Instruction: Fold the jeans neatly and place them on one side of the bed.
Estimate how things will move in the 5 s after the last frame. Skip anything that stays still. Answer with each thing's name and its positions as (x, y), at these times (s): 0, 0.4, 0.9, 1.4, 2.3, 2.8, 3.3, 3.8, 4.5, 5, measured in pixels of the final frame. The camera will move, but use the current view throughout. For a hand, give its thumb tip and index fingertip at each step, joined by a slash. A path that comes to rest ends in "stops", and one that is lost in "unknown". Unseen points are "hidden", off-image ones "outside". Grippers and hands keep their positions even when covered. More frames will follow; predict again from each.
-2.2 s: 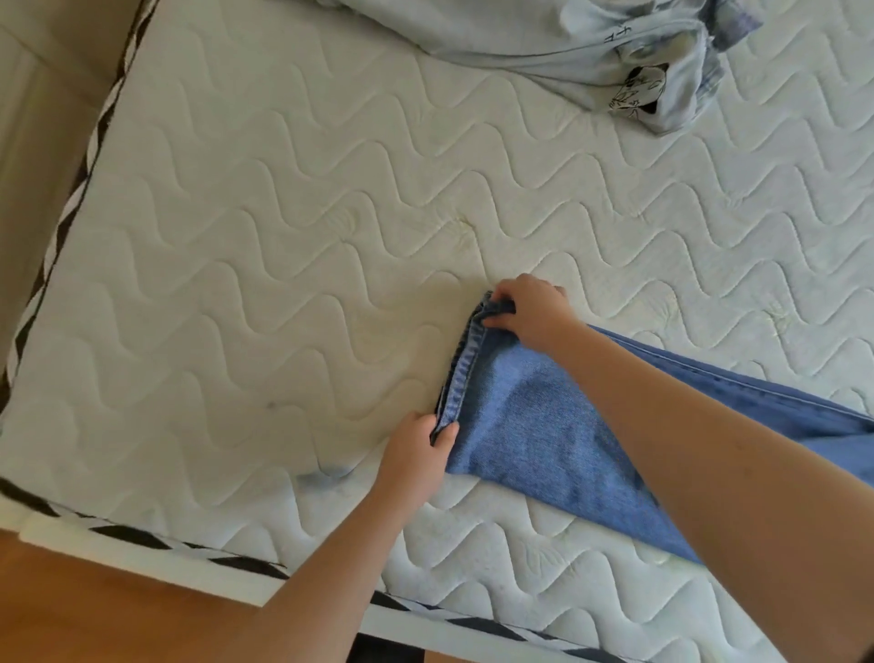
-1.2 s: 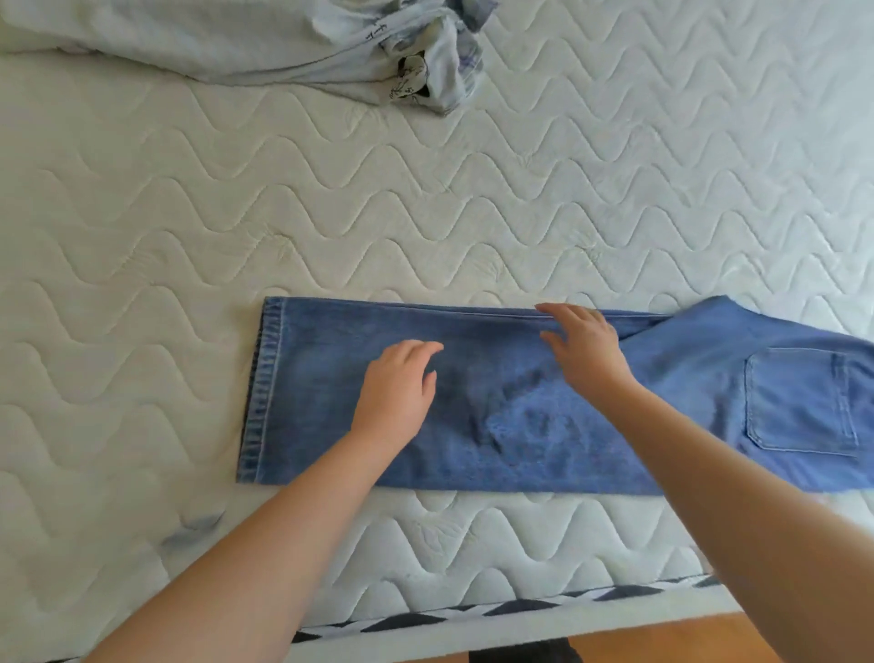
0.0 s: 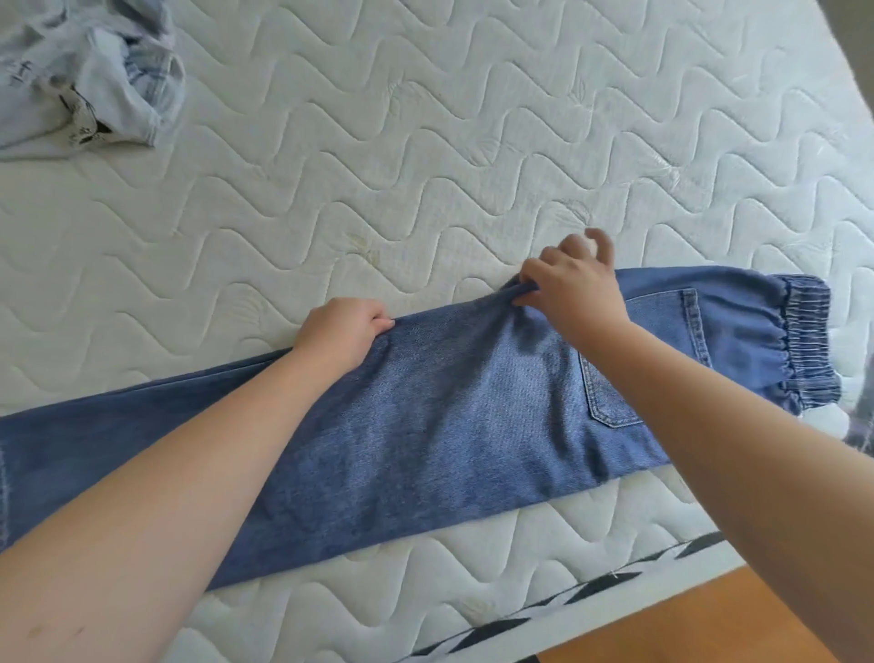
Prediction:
blue denim jeans: (430, 410) (441, 420) (459, 416) (454, 421) (460, 419) (438, 394) (431, 410) (435, 403) (462, 424) (441, 426)
left hand: (385, 315)/(376, 328) (481, 318)/(464, 290) (471, 305)/(453, 299) (474, 300)/(457, 297) (475, 316)/(466, 305) (557, 323)/(548, 283) (548, 336)/(533, 293) (552, 328)/(534, 289) (488, 364)/(473, 316) (458, 327)/(447, 311)
right hand: (521, 295)/(540, 279) (526, 279)/(545, 240) (548, 265)/(549, 266) (550, 263)/(547, 269) (572, 298)/(567, 288) (584, 363)/(571, 345) (600, 316)/(609, 280) (655, 287)/(664, 256) (546, 361)/(552, 308) (560, 311)/(557, 285)

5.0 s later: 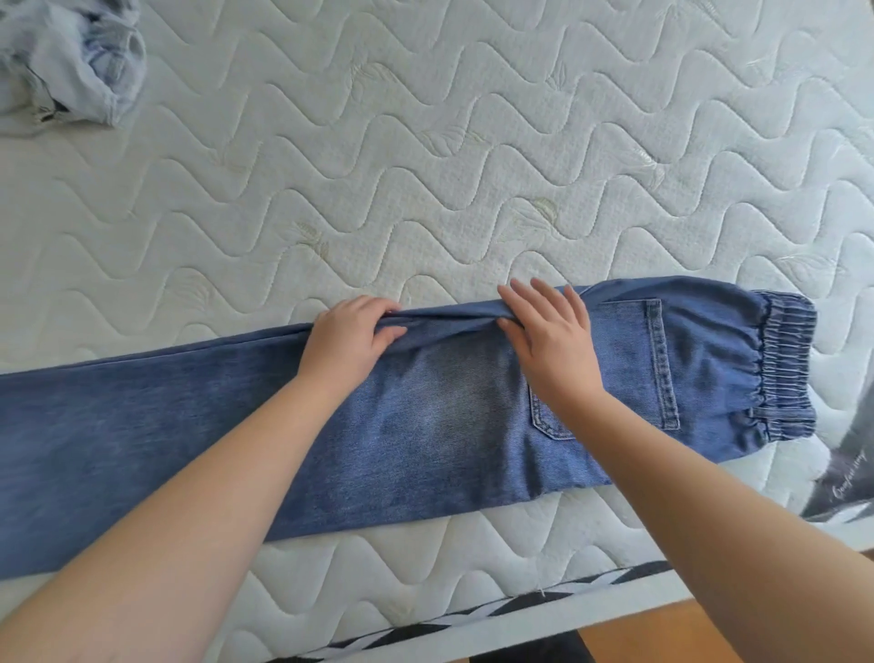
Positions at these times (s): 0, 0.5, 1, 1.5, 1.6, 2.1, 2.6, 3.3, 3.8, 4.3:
blue denim jeans: (389, 424) (392, 420) (406, 429) (368, 409) (368, 409) (368, 409) (368, 409) (414, 396) (376, 413) (371, 437)
left hand: (401, 326)/(394, 308) (409, 326)/(397, 295) (408, 346)/(450, 300) (498, 379)/(490, 322) (502, 377)/(492, 320) (461, 362)/(464, 327) (184, 422)/(194, 391) outside (16, 473)/(28, 455) (35, 478)/(110, 462)
right hand: (505, 317)/(507, 289) (510, 312)/(513, 288) (515, 373)/(505, 330) (562, 327)/(580, 287) (588, 314)/(612, 276) (524, 319)/(539, 274) (297, 350)/(304, 324) (280, 398)/(299, 341) (278, 397)/(295, 343) (282, 404)/(296, 344)

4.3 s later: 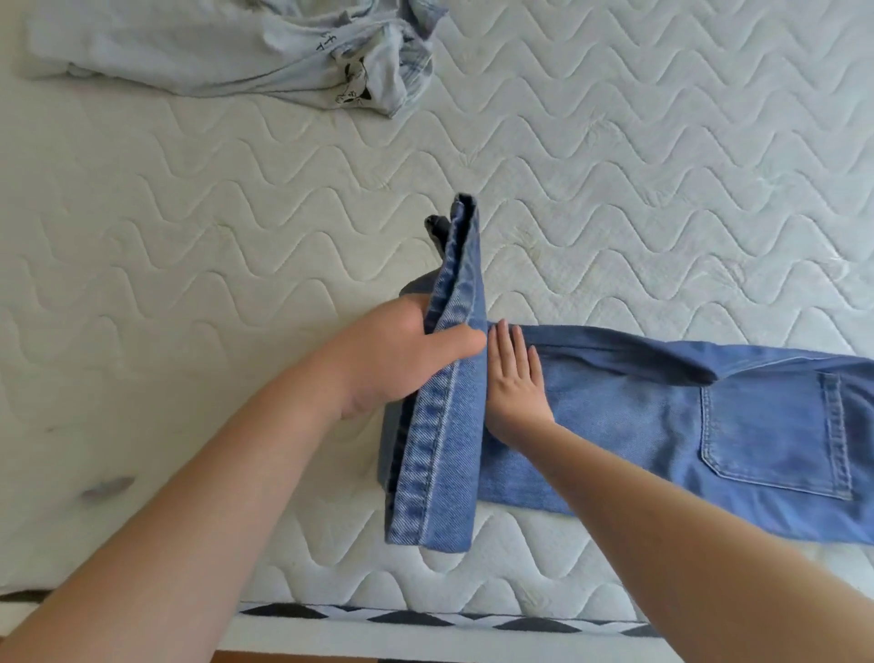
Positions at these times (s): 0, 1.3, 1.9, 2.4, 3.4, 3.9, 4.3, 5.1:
blue denim jeans: (587, 417) (646, 430) (659, 424) (669, 435) (654, 435) (646, 450) (649, 445) (668, 434)
left hand: (487, 338)/(468, 355) (651, 364)/(641, 337) (632, 332)/(617, 321) (680, 328)/(694, 318) (686, 352)/(672, 337) (689, 409)/(709, 371) (691, 393)/(712, 356) (578, 342)/(555, 334)
right hand: (469, 374)/(495, 326) (728, 367)/(713, 378) (745, 397)/(754, 389) (794, 435)/(817, 417) (760, 407)/(772, 429) (745, 433)/(777, 456) (764, 433)/(791, 434) (613, 480)/(602, 504)

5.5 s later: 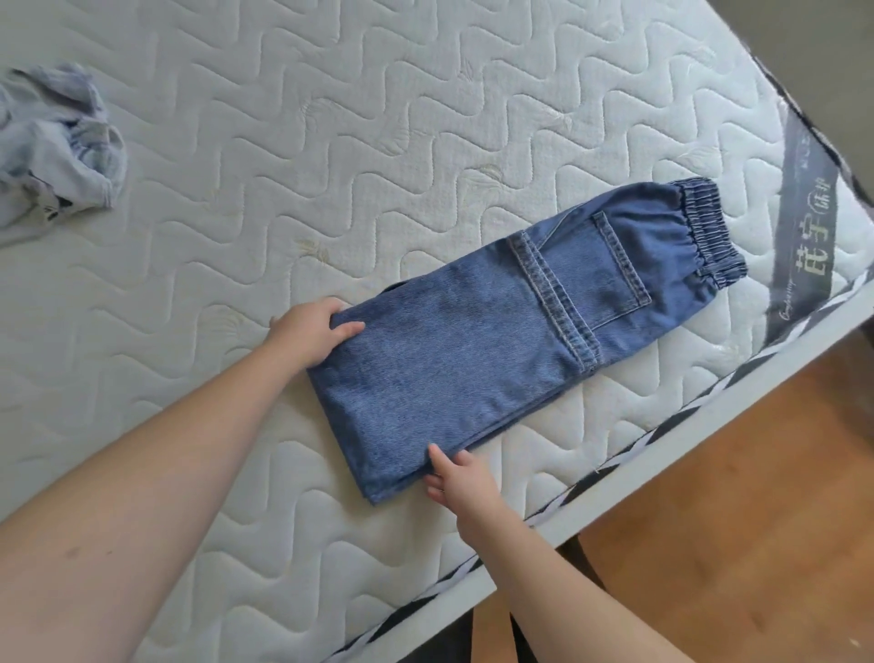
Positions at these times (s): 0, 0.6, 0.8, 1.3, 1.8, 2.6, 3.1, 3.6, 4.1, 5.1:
blue denim jeans: (512, 328) (516, 330) (513, 333) (513, 333) (511, 332) (564, 304) (452, 350) (437, 360) stops
left hand: (362, 321)/(347, 325) (354, 316)/(344, 298) (415, 303)/(412, 267) (515, 297)/(510, 250) (544, 299)/(520, 248) (517, 273)/(506, 225) (336, 351)/(357, 349) (363, 332)/(358, 360) (373, 385)/(351, 376) (381, 363)/(351, 327)
right hand: (428, 446)/(431, 456) (487, 411)/(488, 457) (524, 366)/(519, 368) (543, 362)/(556, 318) (684, 255)/(701, 244) (688, 233)/(720, 207) (464, 356)/(454, 306) (417, 397)/(400, 373) (456, 317)/(448, 274) (456, 302)/(454, 259)

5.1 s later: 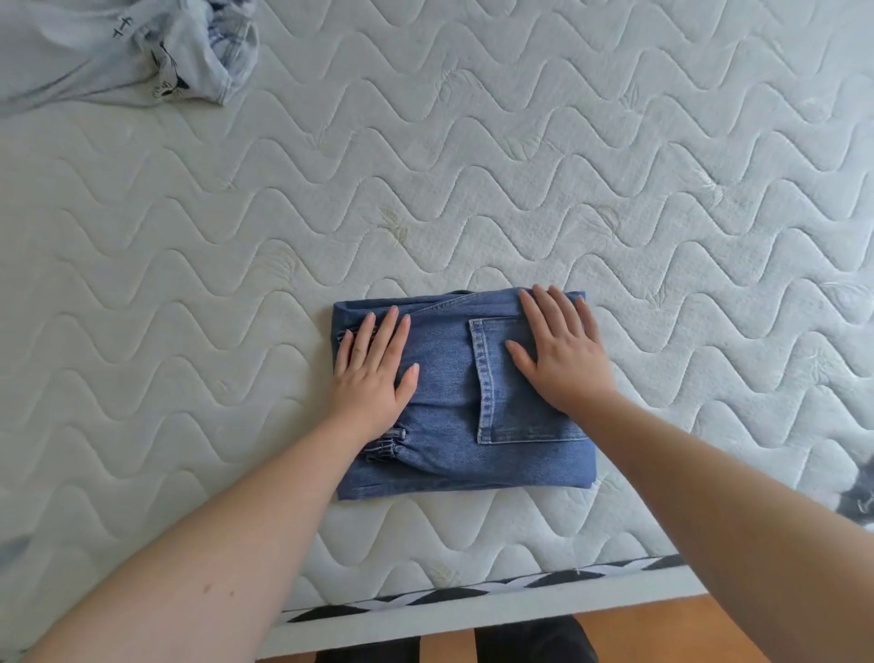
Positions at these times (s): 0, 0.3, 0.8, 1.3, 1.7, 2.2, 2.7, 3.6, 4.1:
left hand: (412, 367)/(398, 318) (427, 351)/(414, 314) (483, 307)/(475, 308) (465, 294)/(457, 267) (466, 303)/(458, 268) (374, 378)/(320, 354) (396, 407)/(363, 377) unknown
right hand: (513, 339)/(530, 293) (519, 322)/(524, 297) (529, 302)/(532, 307) (537, 301)/(538, 280) (526, 309)/(538, 275) (542, 391)/(592, 364) (542, 397)/(581, 369) unknown

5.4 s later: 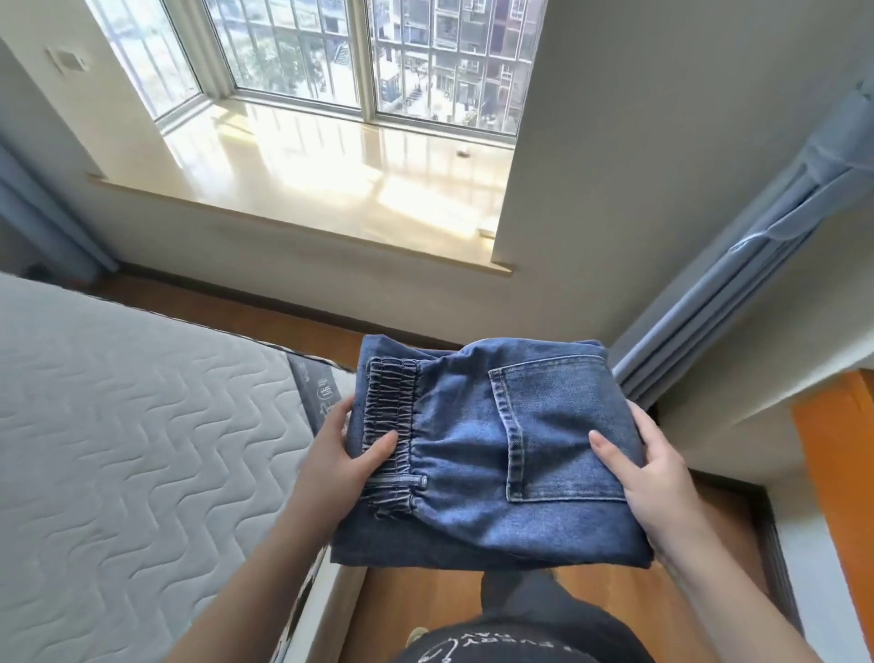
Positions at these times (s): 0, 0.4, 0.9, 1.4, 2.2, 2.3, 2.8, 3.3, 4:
blue denim jeans: (489, 451) (491, 326) (455, 248) (359, 232) (274, 167) (261, 168) (177, 219) (127, 294) (144, 368)
left hand: (398, 437)/(375, 397) (422, 323)/(394, 301) (399, 265)/(371, 251) (312, 259)/(277, 243) (236, 204)/(203, 198) (226, 211)/(193, 202) (143, 262)/(106, 264) (94, 333)/(81, 344) (120, 411)/(109, 433)
right hand: (590, 433)/(611, 395) (557, 309)/(568, 284) (504, 226)/(506, 203) (394, 206)/(391, 185) (298, 152)/(288, 133) (281, 152)/(272, 131) (188, 183)/(192, 195) (152, 258)/(159, 261) (157, 330)/(164, 326)

